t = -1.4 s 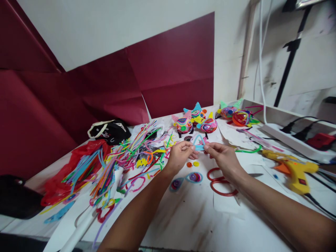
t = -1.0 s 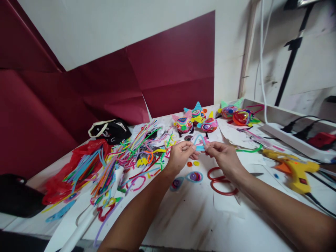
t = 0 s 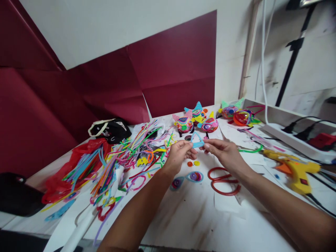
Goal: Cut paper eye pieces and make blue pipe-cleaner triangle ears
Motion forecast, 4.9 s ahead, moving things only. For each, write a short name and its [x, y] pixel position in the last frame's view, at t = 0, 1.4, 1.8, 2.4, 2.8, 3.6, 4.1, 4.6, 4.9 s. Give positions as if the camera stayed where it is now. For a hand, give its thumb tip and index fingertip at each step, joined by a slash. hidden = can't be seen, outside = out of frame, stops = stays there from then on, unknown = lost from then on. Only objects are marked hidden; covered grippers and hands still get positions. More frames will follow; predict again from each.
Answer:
blue pipe-cleaner triangle ear: [197, 141] [197, 142] [191, 151] [191, 154] stops
right hand: [204, 144]/[202, 141] [206, 147]/[202, 142] [201, 154]/[195, 151] [200, 156]/[195, 154] [199, 158]/[196, 152] [198, 160]/[195, 156] stops

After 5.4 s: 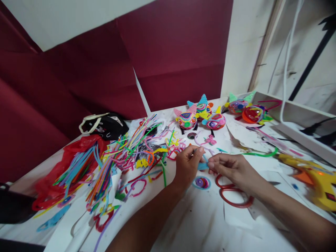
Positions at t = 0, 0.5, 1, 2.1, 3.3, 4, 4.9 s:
blue pipe-cleaner triangle ear: [203, 163] [205, 161] [209, 151] [198, 163] [203, 172] stops
left hand: [202, 149]/[204, 155] [204, 148]/[206, 154] [206, 155]/[204, 163] [192, 161]/[194, 175] [200, 170]/[201, 182] [157, 149]/[159, 147] [165, 147]/[166, 147]
right hand: [209, 164]/[209, 170] [212, 159]/[214, 168] [217, 153]/[218, 162] [209, 159]/[209, 173] [204, 176]/[211, 186] [206, 173]/[213, 185] [207, 174]/[214, 188]

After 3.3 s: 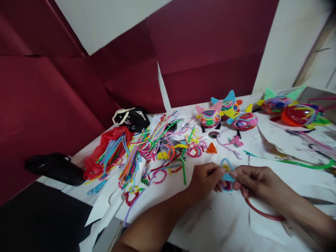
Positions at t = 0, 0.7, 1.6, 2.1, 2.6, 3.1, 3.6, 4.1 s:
bunch of multicolored pipe cleaners: [153, 138] [153, 138] [153, 138] [157, 138] [154, 140] [155, 133] [159, 133] [159, 131]
left hand: [225, 169]/[224, 181] [177, 143]/[179, 142] [184, 142]/[186, 143] [182, 130]/[183, 130] [196, 146]/[198, 141] [158, 128]/[157, 127] [162, 130]/[160, 128] [160, 124]/[159, 124]

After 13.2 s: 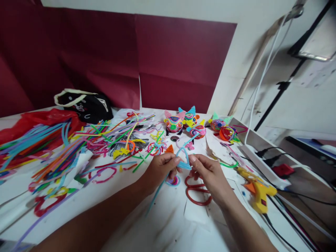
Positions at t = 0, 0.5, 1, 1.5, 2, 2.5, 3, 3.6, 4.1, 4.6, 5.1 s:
blue pipe-cleaner triangle ear: [183, 160] [183, 162] [194, 182] [190, 177] [179, 158] stops
long blue pipe cleaner: [173, 160] [173, 160] [204, 155] [207, 145] [237, 147] [227, 151] [229, 167] [238, 170] [237, 171] [237, 174] [238, 176]
left hand: [180, 158]/[180, 168] [182, 161]/[182, 169] [191, 177]/[189, 187] [188, 171]/[187, 179] [179, 157]/[177, 161] [181, 162]/[180, 158] [181, 161]/[181, 161] [181, 162]/[182, 158] [181, 162]/[182, 160] [182, 162]/[182, 162] [184, 163]/[182, 163]
right hand: [191, 158]/[188, 164] [191, 160]/[188, 164] [205, 151]/[202, 153] [196, 156]/[194, 157] [210, 151]/[213, 148] [205, 153]/[208, 150] [191, 160]/[193, 157] [191, 159]/[193, 159] [189, 160]/[191, 160] [186, 161]/[191, 161] [186, 162]/[189, 162]

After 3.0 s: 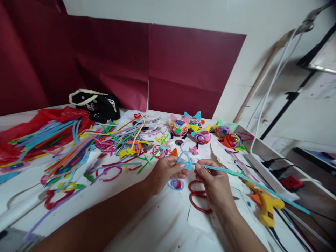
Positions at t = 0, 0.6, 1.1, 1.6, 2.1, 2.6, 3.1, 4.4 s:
long blue pipe cleaner: [236, 174] [246, 178] [244, 179] [245, 182] [246, 185] [247, 190] [247, 191] [219, 198]
right hand: [198, 165]/[200, 162] [198, 164]/[199, 164] [195, 165]/[197, 165] [193, 166]/[197, 166] [192, 167]/[195, 167] [191, 167]/[192, 167] [192, 169]/[191, 171] [193, 172]/[188, 169]

